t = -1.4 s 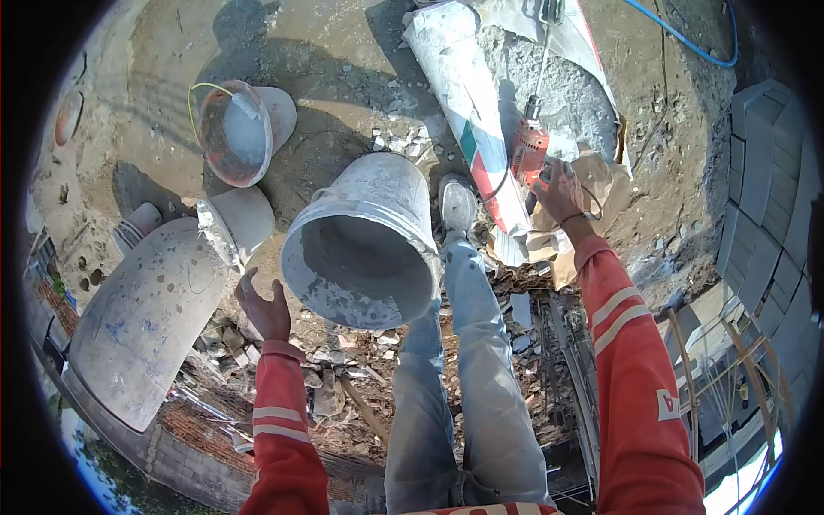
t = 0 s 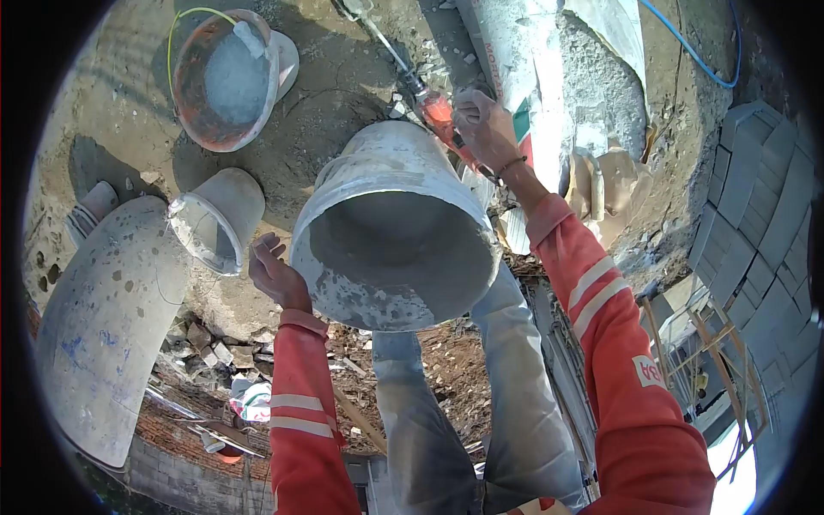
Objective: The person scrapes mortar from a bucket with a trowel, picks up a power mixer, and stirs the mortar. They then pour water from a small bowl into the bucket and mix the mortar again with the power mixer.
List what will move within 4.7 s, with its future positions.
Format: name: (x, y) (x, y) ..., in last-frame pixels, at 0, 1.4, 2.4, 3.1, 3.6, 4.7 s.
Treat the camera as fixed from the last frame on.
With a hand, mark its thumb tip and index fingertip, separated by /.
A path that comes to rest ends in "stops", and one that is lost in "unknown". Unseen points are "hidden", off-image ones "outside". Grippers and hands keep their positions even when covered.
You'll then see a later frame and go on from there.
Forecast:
red power mixer with metal paddle: (440, 116) (324, 158) stops
metal trowel with wooden handle: hidden (378, 205) (360, 234) (384, 328) (397, 258) (425, 262)
left hand: (255, 240)/(275, 233) (273, 245)/(285, 243) (266, 250)/(277, 250) (267, 252)/(277, 250) (267, 251)/(276, 249) (262, 256)/(274, 249)
right hand: (454, 111)/(458, 101) (442, 260)/(441, 239) (411, 291)/(426, 277) (389, 336)/(393, 314) (443, 308)/(441, 283) (504, 311)/(483, 274)

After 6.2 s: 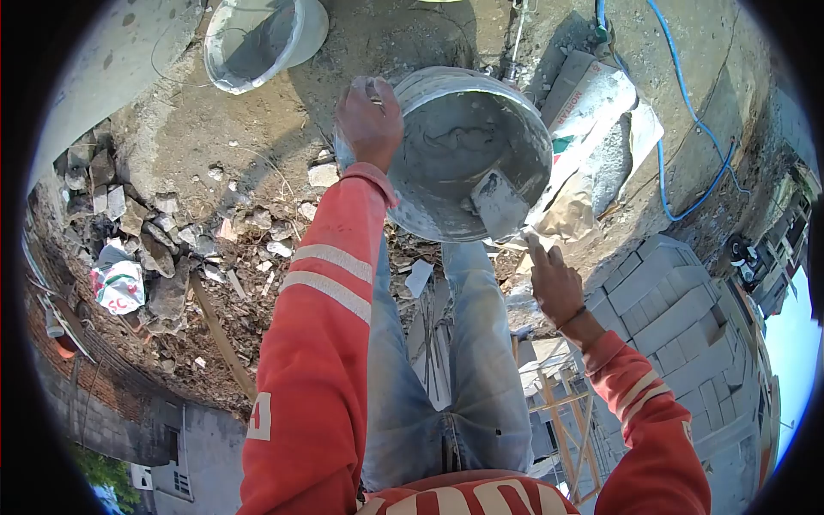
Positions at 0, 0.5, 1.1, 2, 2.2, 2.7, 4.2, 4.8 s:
red power mixer with metal paddle: (511, 77) (511, 77) (511, 77) (511, 77) (511, 77) (511, 77) (516, 105) (554, 93)
metal trowel with wooden handle: (503, 210) (531, 279) (475, 246) (520, 264) (503, 244) (550, 223) (586, 114) (651, 232)
left hand: (380, 77)/(374, 81) (391, 79)/(383, 90) (370, 78)/(371, 84) (366, 79)/(363, 82) (367, 81)/(364, 82) (376, 79)/(377, 81) (562, 93)/(547, 95) (621, 96)/(598, 71)
right hand: (540, 265)/(537, 235) (506, 321)/(515, 313) (465, 267)/(474, 254) (506, 301)/(504, 301) (489, 284)/(484, 279) (526, 271)/(537, 260) (567, 153)/(566, 140) (638, 288)/(631, 273)

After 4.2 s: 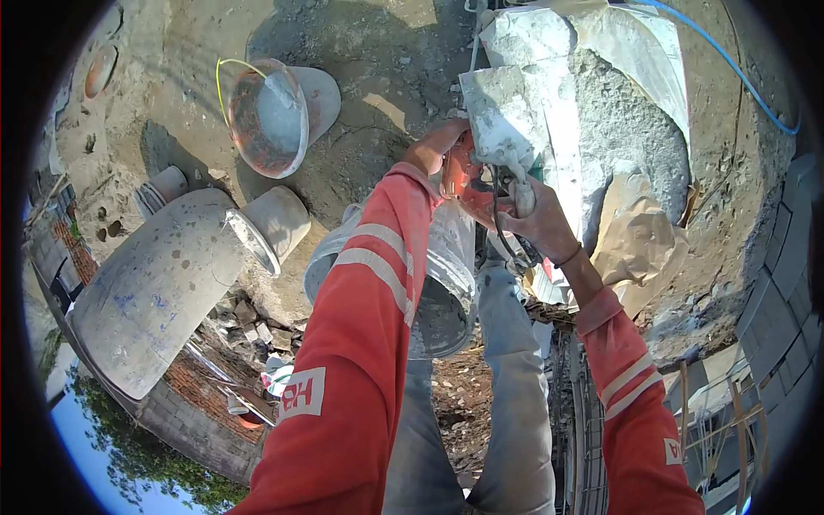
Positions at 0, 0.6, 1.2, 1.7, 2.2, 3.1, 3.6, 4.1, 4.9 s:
red power mixer with metal paddle: (461, 165) (360, 207) (340, 332) (350, 336) (357, 340) (313, 337) (302, 332) stops
metal trowel with wooden handle: (502, 129) (587, 353) (369, 425) (356, 394) (387, 420) (509, 401) (516, 380) (405, 315) (426, 359)
left hand: (478, 116)/(481, 126) (360, 160)/(332, 158) (299, 344)/(290, 330) (319, 352)/(307, 333) (317, 344)/(311, 329) (260, 337)/(264, 330) (242, 334)/(249, 328) (234, 334)/(241, 326) (234, 336)/(238, 327)
right hand: (497, 214)/(503, 186) (503, 474)/(528, 437) (359, 487)/(374, 465) (359, 466)/(371, 440) (416, 496)/(414, 469) (489, 459)/(505, 451) (553, 427)/(546, 406) (455, 374)/(435, 330) (403, 376)/(416, 367)

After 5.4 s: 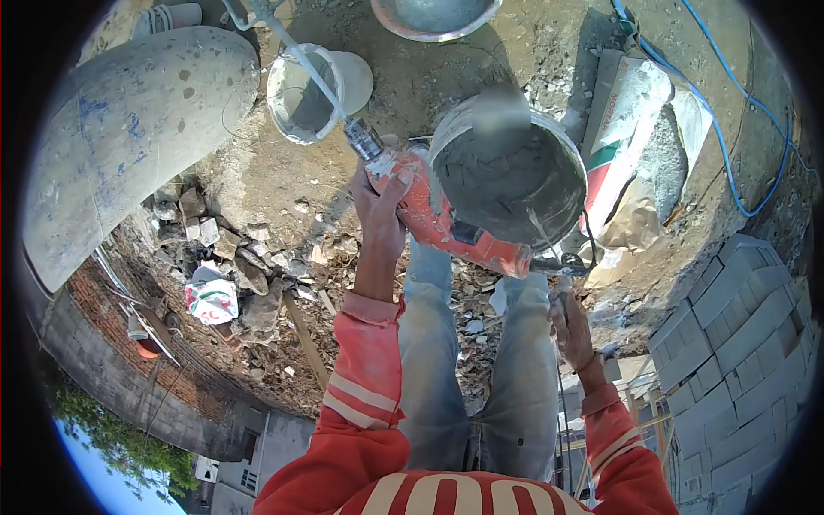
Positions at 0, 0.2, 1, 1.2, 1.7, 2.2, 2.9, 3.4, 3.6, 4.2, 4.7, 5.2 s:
red power mixer with metal paddle: (412, 193) (442, 207) (481, 193) (478, 196) (464, 203) (457, 216) (423, 173) (429, 194) (419, 199) (451, 190) (469, 182) (447, 166)
metal trowel with wooden handle: (551, 268) (541, 268) (538, 297) (530, 294) (510, 284) (580, 278) (555, 262) (592, 291) (581, 282) (543, 277) (603, 234) (556, 252)
left hand: (401, 167)/(388, 139) (443, 168)/(427, 144) (473, 178)/(443, 155) (472, 185)/(443, 159) (448, 186)/(442, 170) (443, 195)/(430, 170) (401, 132)/(384, 122) (405, 156)/(390, 149) (394, 164)/(388, 159) (432, 144)/(442, 150) (454, 134)/(464, 143) (421, 113)/(427, 114)
right hand: (554, 305)/(556, 301) (546, 321)/(552, 317) (518, 375)/(534, 349) (517, 375)/(531, 349) (510, 366)/(522, 340) (538, 387)/(556, 361) (563, 306)/(555, 310) (574, 348)/(580, 344) (566, 323)/(555, 326) (512, 299)/(502, 305) (570, 272)/(555, 280) (523, 298)/(541, 280)

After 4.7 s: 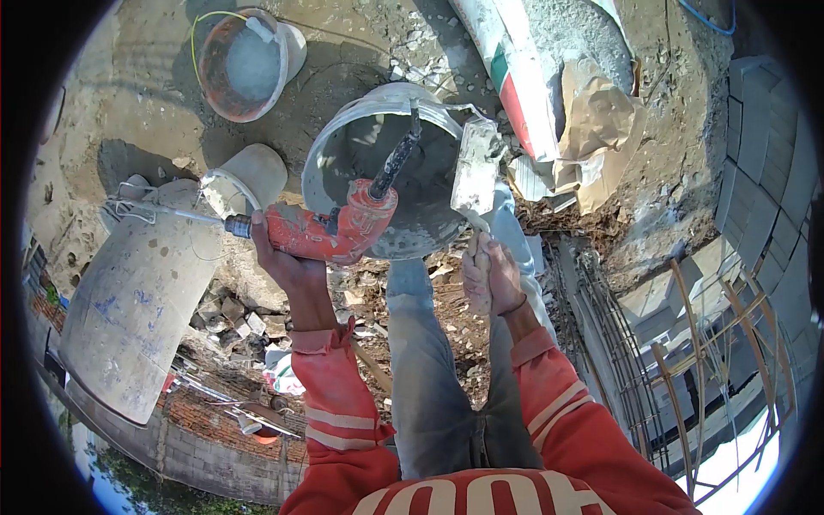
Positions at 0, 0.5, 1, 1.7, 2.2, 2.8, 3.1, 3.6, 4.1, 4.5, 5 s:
red power mixer with metal paddle: (299, 232) (273, 234) (321, 250) (336, 250) (342, 246) (341, 239) (334, 241) (344, 245) (378, 255) (439, 185) (522, 99)
metal trowel with wooden handle: (475, 178) (482, 215) (484, 238) (460, 235) (452, 233) (436, 240) (448, 195) (415, 169) stops
left hand: (253, 214)/(273, 208) (226, 221)/(240, 210) (284, 219)/(285, 197) (315, 218)/(315, 193) (320, 222)/(325, 192) (310, 218)/(318, 182) (302, 231)/(315, 180) (310, 236)/(319, 193) (347, 196)/(341, 206) (282, 233)/(298, 198) (348, 46)/(442, 61)
right hand: (491, 233)/(478, 250) (480, 274)/(492, 246) (494, 308)/(500, 290) (466, 286)/(456, 253) (465, 287)/(468, 273) (459, 269)/(453, 276) (451, 259)/(459, 238) (461, 298)/(470, 286) (415, 316)/(404, 238) (439, 268)/(440, 173) (515, 227)/(512, 126)

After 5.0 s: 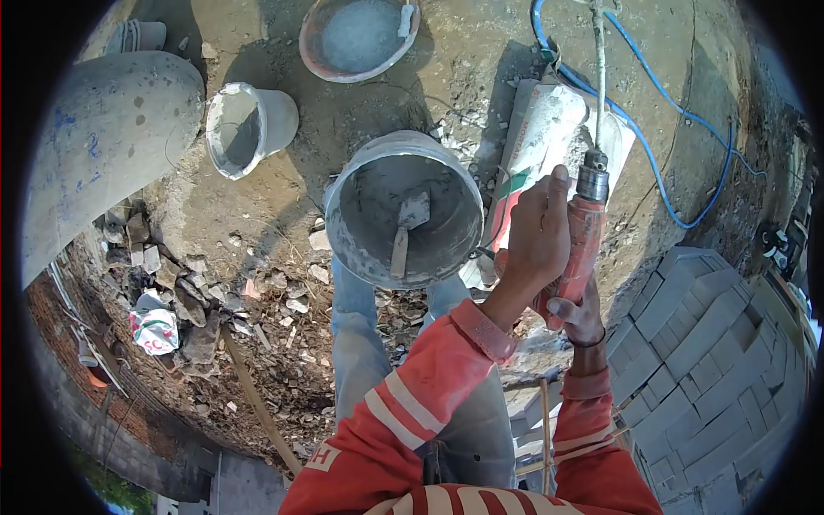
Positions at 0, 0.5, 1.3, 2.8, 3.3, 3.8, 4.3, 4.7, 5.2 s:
red power mixer with metal paddle: (582, 238) (592, 271) (549, 262) (542, 223) (573, 221) (590, 219) (572, 218) (570, 220) (532, 237)
left hand: (559, 163)/(563, 194) (521, 140)/(521, 145) (489, 177)/(484, 165) (575, 267)/(560, 268) (607, 264)/(589, 259) (576, 288)/(555, 240) (512, 215)/(520, 228) (520, 246)/(512, 225) (458, 174)/(458, 179)
right hand: (553, 298)/(557, 244) (593, 330)/(569, 264) (543, 319)/(540, 265) (531, 307)/(542, 272) (565, 292)/(558, 288) (594, 287)/(567, 277) (577, 288)/(560, 256) (580, 289)/(559, 259) (528, 311)/(548, 275)

